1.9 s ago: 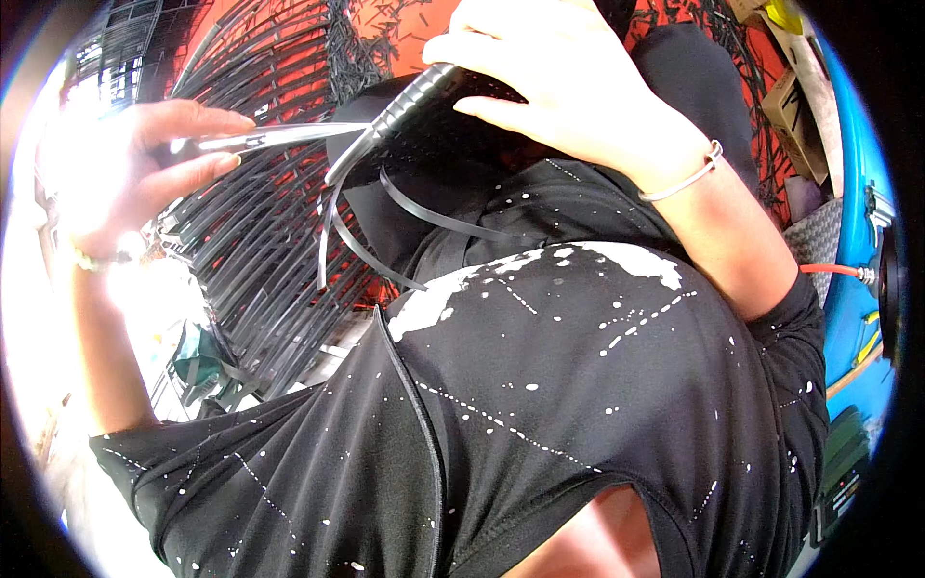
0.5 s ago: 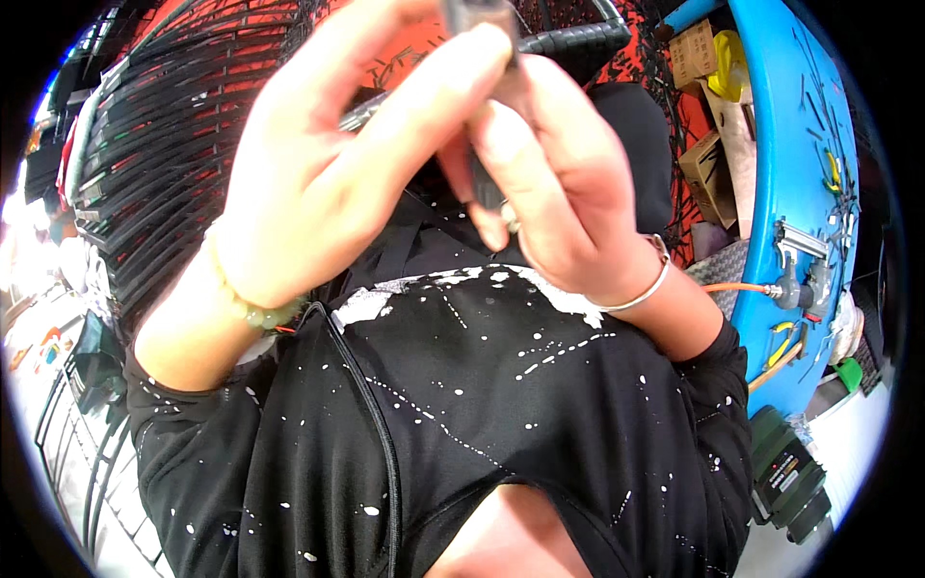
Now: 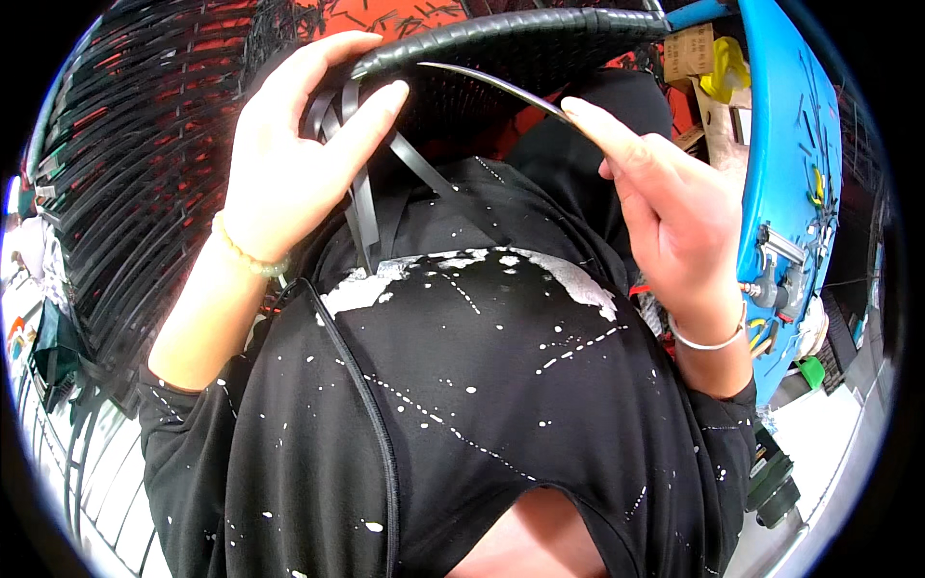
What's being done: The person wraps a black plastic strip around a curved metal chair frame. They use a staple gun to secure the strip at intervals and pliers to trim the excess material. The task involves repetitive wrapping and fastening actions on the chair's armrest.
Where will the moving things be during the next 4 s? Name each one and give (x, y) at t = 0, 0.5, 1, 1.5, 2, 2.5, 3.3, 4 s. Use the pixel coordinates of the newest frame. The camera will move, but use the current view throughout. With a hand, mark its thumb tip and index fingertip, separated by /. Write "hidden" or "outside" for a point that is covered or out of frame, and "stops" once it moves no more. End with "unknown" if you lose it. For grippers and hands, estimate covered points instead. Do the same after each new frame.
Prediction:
black woven chair frame: (499, 58) (496, 59) (549, 49) (558, 49) (572, 52) (595, 48) (526, 76) (509, 72)
curved metal weaving tool: (542, 104) (517, 112) (536, 123) (553, 125) (552, 141) (566, 125) (541, 139) (553, 91)
left hand: (396, 98)/(373, 47) (402, 102)/(386, 42) (455, 75)/(438, 19) (483, 62)/(469, 41) (449, 25)/(476, 37) (446, 35)/(471, 39) (359, 79)/(398, 72) (353, 92)/(390, 82)
right hand: (633, 161)/(585, 112) (601, 175)/(546, 122) (566, 189)/(549, 126) (571, 187)/(561, 135) (558, 203)/(557, 149) (587, 169)/(568, 131) (575, 176)/(569, 151) (582, 104)/(632, 93)

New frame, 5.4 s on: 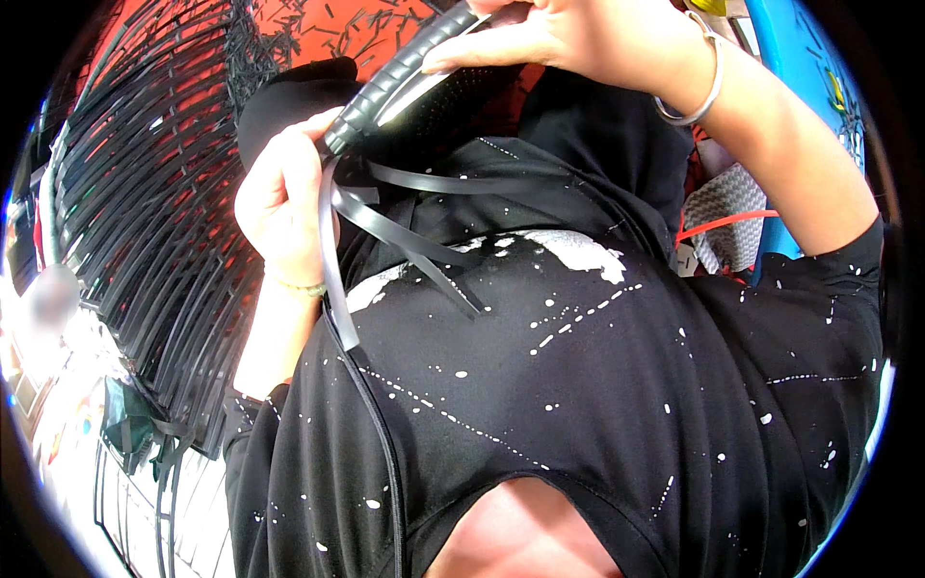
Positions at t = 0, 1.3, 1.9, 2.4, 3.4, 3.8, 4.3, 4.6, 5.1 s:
black woven chair frame: (419, 58) (428, 44) (421, 61) (437, 54) (468, 31) (468, 29) outside (442, 58) (434, 95)
curved metal weaving tool: (441, 69) (455, 60) (459, 53) (465, 76) (474, 112) (483, 105) outside (509, 0) (426, 38)
left hand: (295, 137)/(331, 119) (315, 115)/(338, 96) (300, 131)/(336, 117) (302, 132)/(332, 112) (311, 131)/(341, 111) (318, 128)/(350, 109) (351, 129)/(360, 100) (348, 146)/(356, 107) (334, 147)/(343, 125)
right hand: (455, 64)/(514, 19) (477, 55)/(534, 31) (456, 50)/(509, 17) (461, 96)/(500, 64) (458, 138)/(507, 114) (464, 130)/(514, 111) (584, 8)/outside (518, 20)/outside (436, 53)/(452, 2)

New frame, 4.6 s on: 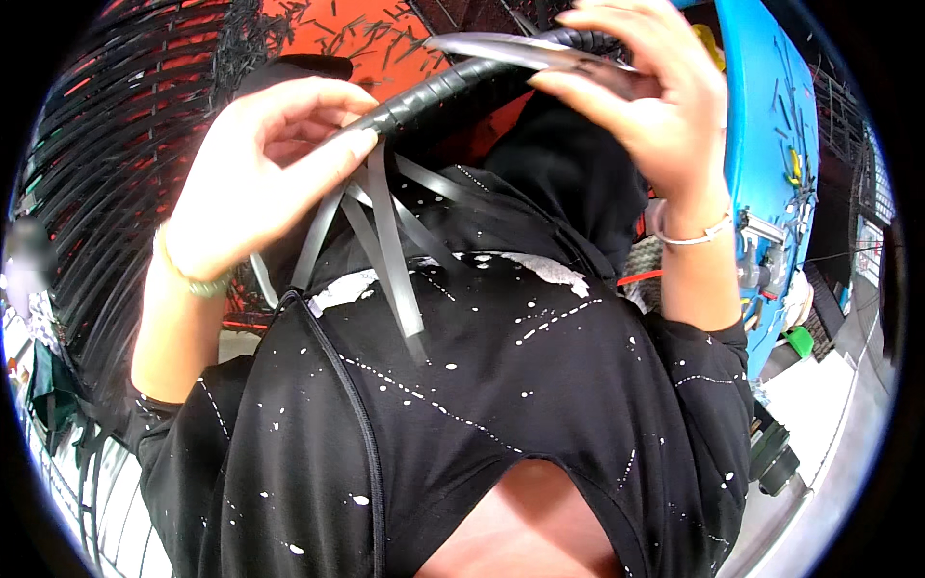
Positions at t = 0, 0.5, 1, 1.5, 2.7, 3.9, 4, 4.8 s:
black woven chair frame: (470, 90) (443, 120) (439, 108) (560, 51) (466, 100) (525, 123) (523, 123) (416, 68)
curved metal weaving tool: (549, 58) (452, 65) (467, 61) (404, 114) (534, 23) (797, 304) (786, 320) (804, 200)
left hand: (361, 147)/(373, 112) (338, 145)/(349, 125) (288, 104)/(334, 107) (327, 154)/(358, 136) (275, 157)/(295, 153) (228, 159)/(267, 136) (224, 151)/(264, 123) (259, 474)/(295, 466)
right hand: (550, 77)/(585, 27) (465, 83)/(495, 41) (465, 83)/(489, 35) (418, 134)/(426, 87) (546, 65)/(570, 40) (788, 269)/(797, 274) (776, 309)/(784, 316) (807, 219)/(824, 227)

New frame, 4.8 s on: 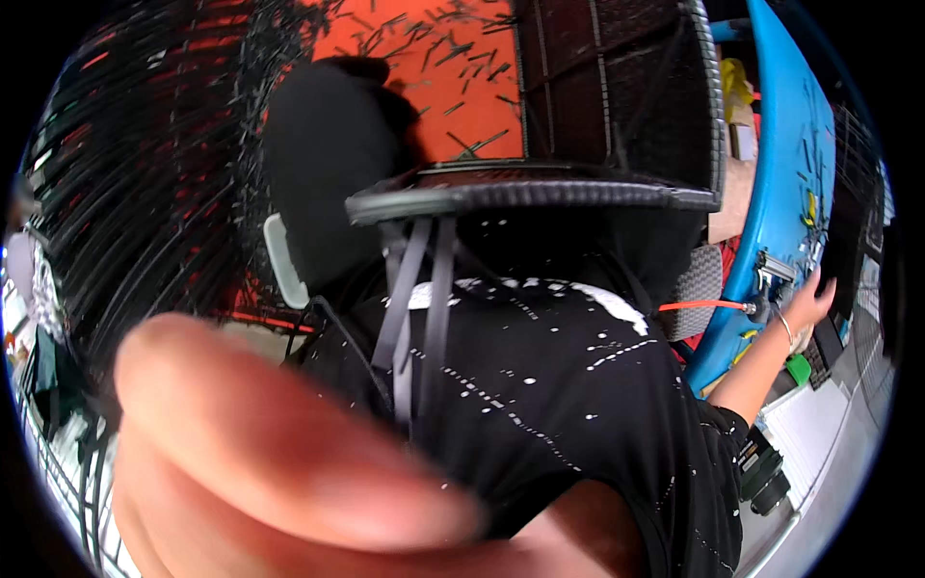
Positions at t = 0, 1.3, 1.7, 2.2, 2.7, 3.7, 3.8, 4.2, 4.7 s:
black woven chair frame: (593, 159) (574, 127) (560, 167) (579, 125) (650, 144) (642, 157) (642, 156) (646, 155) (650, 161)
black plastic strip: hidden (465, 83) (482, 114) (489, 119) (512, 136) (395, 289) (393, 299) (381, 293) (342, 197)
left hand: (417, 538)/(455, 525) (417, 238)/(428, 175) (441, 232)/(433, 184) (438, 216)/(450, 174) (485, 140)/(485, 210) (351, 152)/(369, 159) (399, 223)/(411, 204) (401, 244)/(412, 210) (393, 195)/(411, 173)
right hand: (817, 269)/(832, 278) (461, 150)/(467, 74) (510, 100)/(453, 73) (485, 145)/(450, 43) (483, 223)/(514, 181) (448, 229)/(485, 187) (448, 227)/(485, 185) (443, 222)/(489, 179) (441, 228)/(483, 184)

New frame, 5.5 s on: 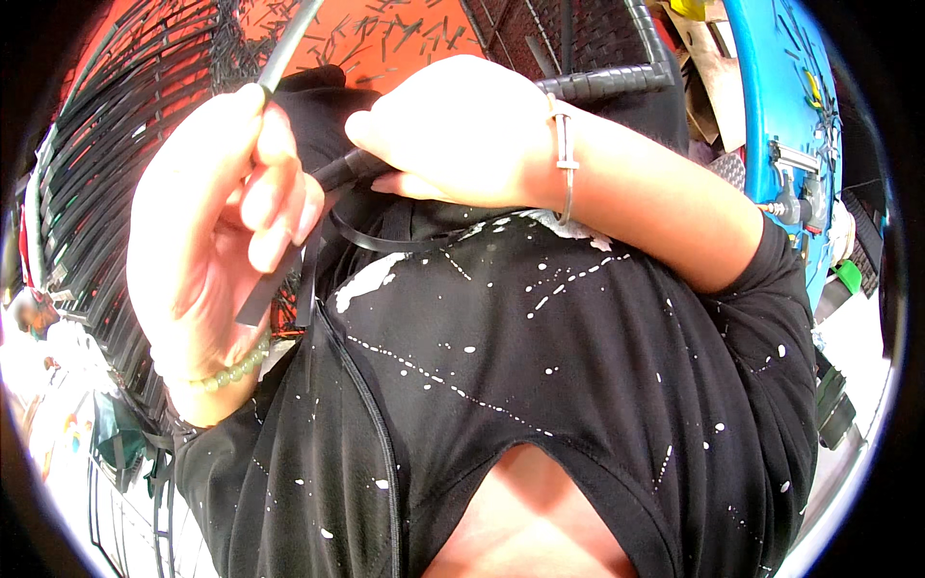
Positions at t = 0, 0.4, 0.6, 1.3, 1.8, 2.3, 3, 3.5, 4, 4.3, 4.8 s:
black woven chair frame: (571, 58) (551, 45) (459, 35) outside outside (542, 21) (535, 20) (528, 10) (530, 3) (531, 7) (544, 6)
black plastic strip: (275, 72) (251, 99) (266, 104) (374, 256) (370, 264) (355, 265) (355, 263) (349, 284) (366, 281) (359, 284) (375, 294)
left hand: (210, 106)/(254, 142) (197, 66)/(255, 48) (283, 145)/(295, 112) (363, 260)/(364, 235) (351, 265)/(356, 237) (351, 264)/(352, 237) (350, 263)/(352, 234) (333, 271)/(347, 240) (333, 220)/(326, 180) stops
right hand: (382, 190)/(387, 142) (386, 196)/(394, 150) (415, 246)/(436, 211) (359, 74)/(317, 70) (357, 98)/(342, 92) (346, 98)/(331, 89) (351, 121)/(336, 118) (353, 140)/(342, 136) (350, 126)/(345, 126) (355, 128)/(349, 127) (345, 138)/(348, 131)

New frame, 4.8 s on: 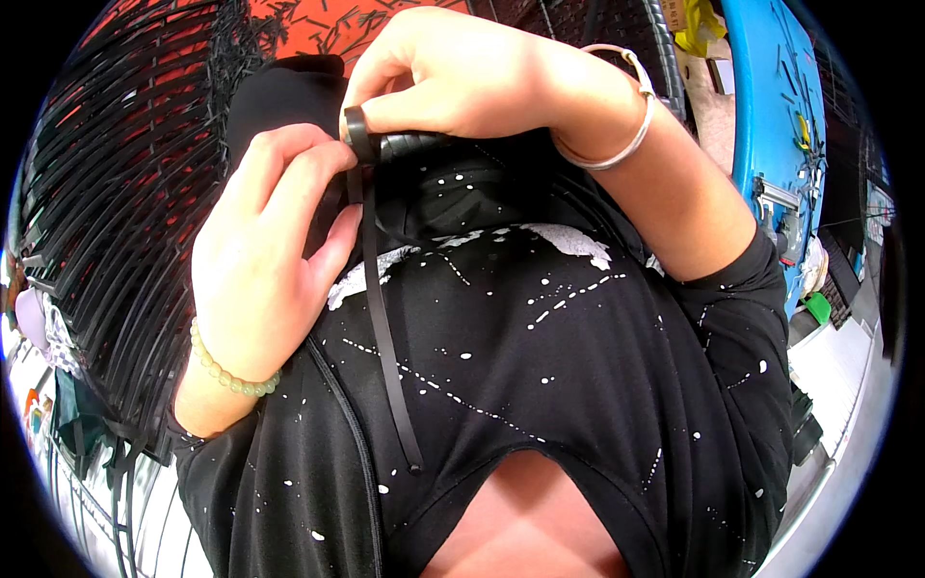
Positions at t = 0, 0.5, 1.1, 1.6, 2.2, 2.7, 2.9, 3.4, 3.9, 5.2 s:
black woven chair frame: (593, 29) (582, 20) (512, 11) (475, 35) (468, 13) (497, 26) (497, 27) (503, 30) (508, 41) (517, 38)
black plastic strip: (374, 289) (339, 300) (389, 282) (412, 285) (418, 290) (426, 289) (423, 289) (424, 289) (412, 295) (434, 287)
left hand: (339, 201)/(345, 162) (309, 230)/(316, 194) (346, 237)/(323, 170) (345, 233)/(309, 162) (351, 233)/(341, 190) (338, 232)/(326, 180) (292, 165)/(309, 138) (352, 145)/(364, 155) (376, 143)/(377, 148) (407, 96)/(392, 126)
right hand: (362, 121)/(363, 116) (336, 132)/(310, 132) (380, 201)/(376, 171) (393, 179)/(385, 175) (398, 184)/(357, 136) (381, 161)/(351, 112) (392, 164)/(378, 120) (384, 171)/(383, 128) (392, 179)/(383, 136) (406, 161)/(399, 126)

